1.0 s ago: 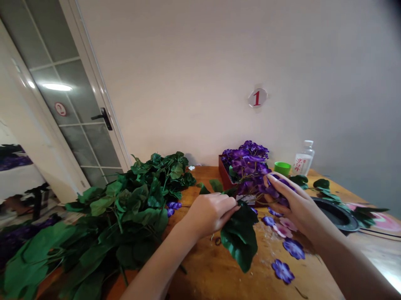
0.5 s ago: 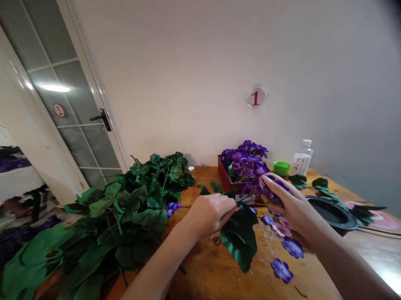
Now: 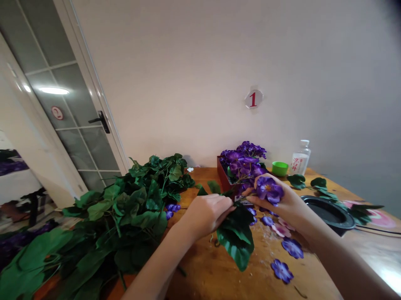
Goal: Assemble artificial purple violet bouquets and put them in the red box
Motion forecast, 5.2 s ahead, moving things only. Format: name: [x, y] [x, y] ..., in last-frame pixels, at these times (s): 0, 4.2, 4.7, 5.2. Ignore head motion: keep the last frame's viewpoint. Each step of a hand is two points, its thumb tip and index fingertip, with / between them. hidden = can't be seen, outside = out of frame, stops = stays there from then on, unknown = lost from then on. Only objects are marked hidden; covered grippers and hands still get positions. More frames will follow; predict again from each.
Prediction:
purple violet bouquet with green leaves: [246, 203] [243, 161] [237, 162] [229, 159]
left hand: [235, 209]/[227, 212] [220, 198]/[208, 186] [210, 190]/[206, 178] [211, 184]/[206, 171]

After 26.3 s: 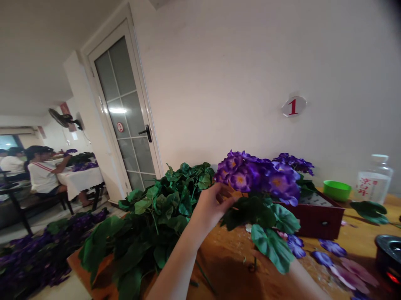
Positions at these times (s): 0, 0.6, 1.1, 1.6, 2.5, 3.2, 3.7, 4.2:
purple violet bouquet with green leaves: [260, 198] [267, 197] [269, 196] [269, 197] [268, 197] hidden hidden [268, 197]
small purple fabric blossom: hidden hidden [222, 218] [212, 192] [206, 196] [202, 197] [205, 197] [204, 202]
left hand: [234, 196]/[231, 195] [215, 213]/[211, 209] [226, 207]/[226, 208] [214, 184]/[213, 196] [207, 189]/[211, 188] [201, 192]/[207, 188] [204, 192]/[211, 189] [205, 191]/[210, 188]

